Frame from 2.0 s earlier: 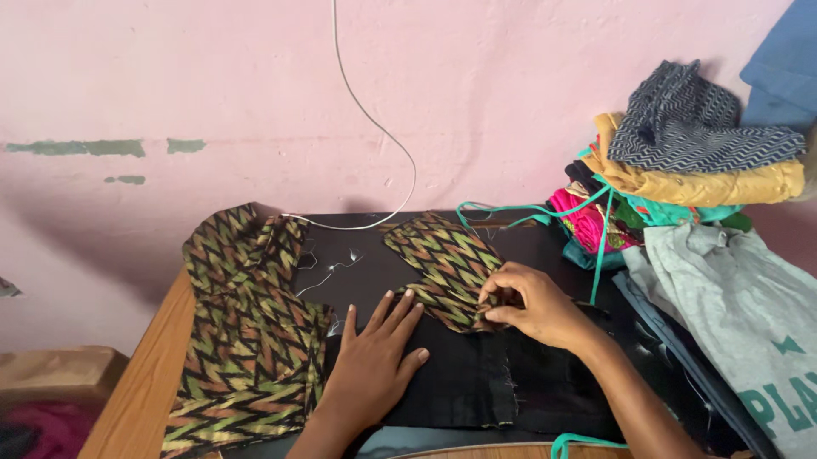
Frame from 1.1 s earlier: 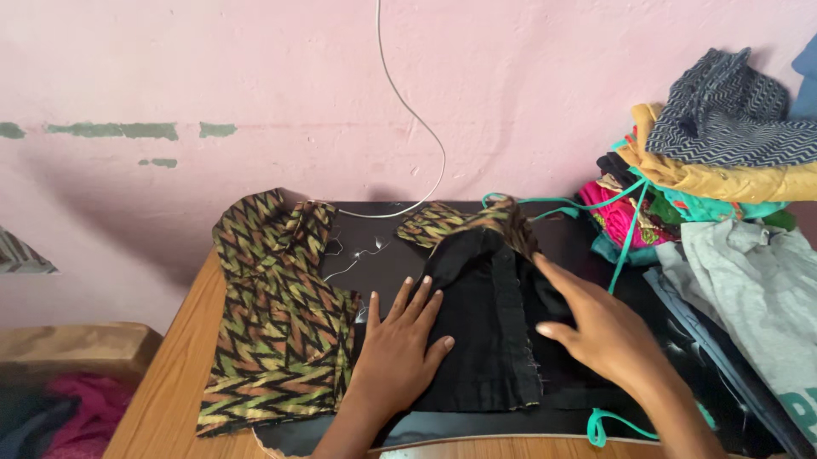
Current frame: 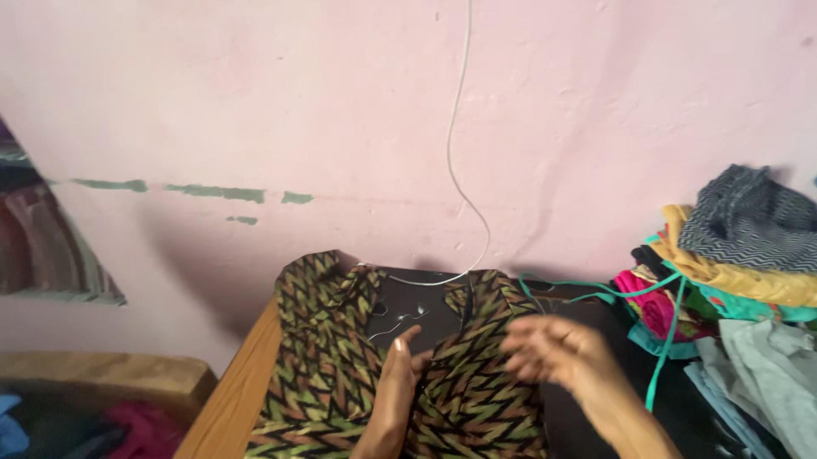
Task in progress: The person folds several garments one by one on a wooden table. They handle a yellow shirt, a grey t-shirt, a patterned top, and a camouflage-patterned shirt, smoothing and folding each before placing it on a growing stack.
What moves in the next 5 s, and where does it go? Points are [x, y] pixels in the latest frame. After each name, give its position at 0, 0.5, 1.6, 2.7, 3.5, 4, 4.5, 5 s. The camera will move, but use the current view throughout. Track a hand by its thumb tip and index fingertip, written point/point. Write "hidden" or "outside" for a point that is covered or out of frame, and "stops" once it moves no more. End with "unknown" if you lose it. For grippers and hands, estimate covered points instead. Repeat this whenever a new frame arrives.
zigzag-patterned blouse with black lining: [408, 376] [402, 381] [413, 381] [413, 380] [421, 367] [432, 383] [437, 395] [446, 392]
left hand: [402, 339]/[416, 332] [515, 400]/[501, 355] [514, 406]/[500, 361] [513, 414]/[498, 367] [523, 399]/[516, 354] [510, 452]/[513, 414] [419, 321]/[410, 291] [420, 306]/[420, 304]
right hand: [543, 338]/[521, 330] [529, 330]/[534, 311] [581, 289]/[590, 268] [518, 320]/[516, 292] [490, 322]/[491, 290] [499, 339]/[511, 319] [490, 327]/[505, 318] [492, 319]/[500, 317]

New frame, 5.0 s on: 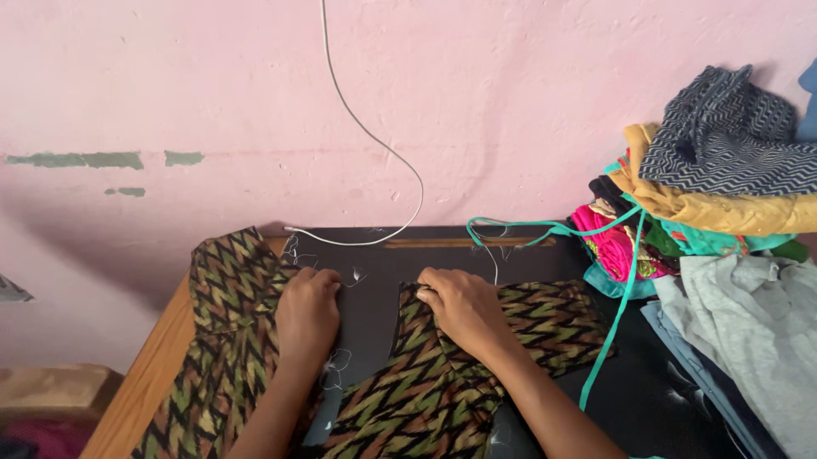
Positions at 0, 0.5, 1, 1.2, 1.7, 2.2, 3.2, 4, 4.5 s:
zigzag-patterned blouse with black lining: [370, 380] [386, 354] [386, 359] [385, 361] [387, 371] [382, 399] [373, 388] [243, 237] [188, 268]
left hand: [335, 284]/[336, 282] [382, 290]/[389, 286] [383, 288]/[394, 295] [394, 297]/[393, 295] [392, 304]/[395, 297] [382, 298]/[383, 287] [395, 309]/[393, 292] [78, 72]/[43, 15] outside
right hand: [416, 291]/[426, 287] [393, 301]/[400, 290] [395, 298]/[410, 306] [394, 297]/[403, 301] [396, 304]/[405, 300] [399, 302]/[402, 296] [403, 321]/[386, 289] [440, 177]/[443, 149] [400, 246]/[400, 208]

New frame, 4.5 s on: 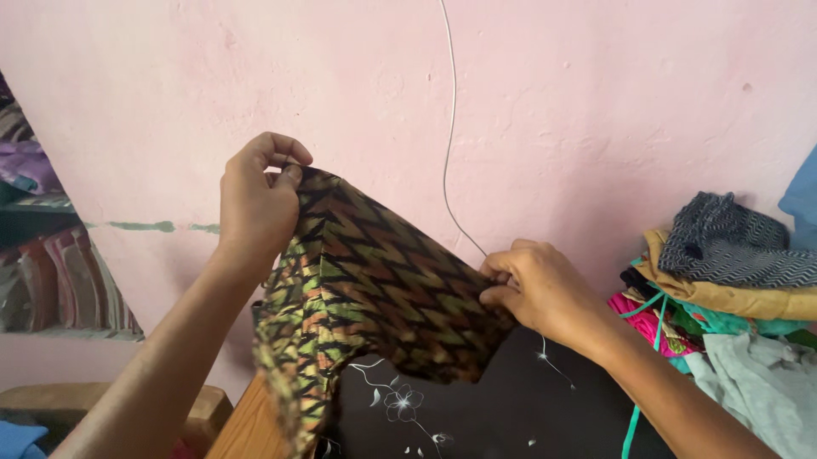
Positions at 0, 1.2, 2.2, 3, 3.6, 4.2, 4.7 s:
zigzag-patterned blouse with black lining: [357, 291] [360, 308] [376, 288] [447, 271] [440, 394] [445, 408] [426, 406]
left hand: [298, 170]/[308, 162] [336, 166]/[347, 169] [304, 187]/[307, 178] [372, 175]/[383, 173] [339, 379]/[342, 376] [359, 408]/[371, 430] [367, 423]/[363, 409]
right hand: [482, 296]/[483, 272] [409, 305]/[412, 262] [500, 284]/[498, 280] [608, 204]/[606, 198] outside [476, 372]/[480, 372] [460, 350]/[464, 338]

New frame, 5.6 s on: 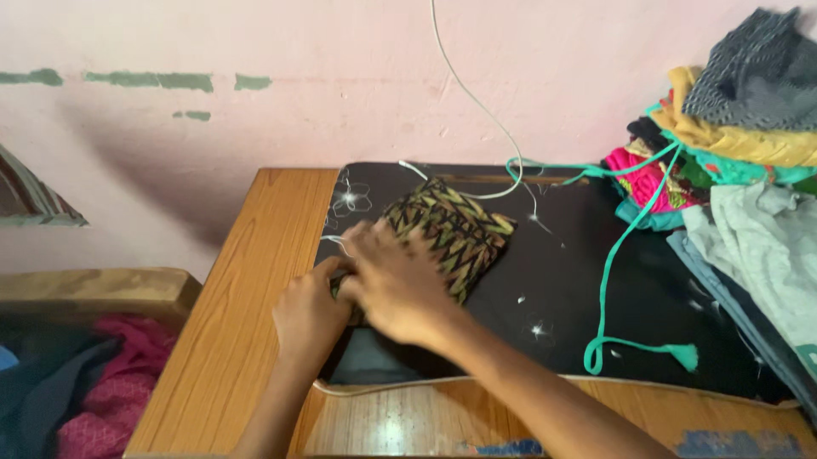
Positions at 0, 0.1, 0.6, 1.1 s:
zigzag-patterned blouse with black lining: [428, 249] [429, 246] [427, 250] [410, 275]
left hand: [349, 280]/[346, 264] [349, 279]/[346, 265] [348, 278]/[348, 268] [349, 282]/[364, 258]
right hand: [361, 272]/[369, 227] [358, 283]/[361, 242] [374, 324]/[383, 267] [456, 323]/[420, 286]

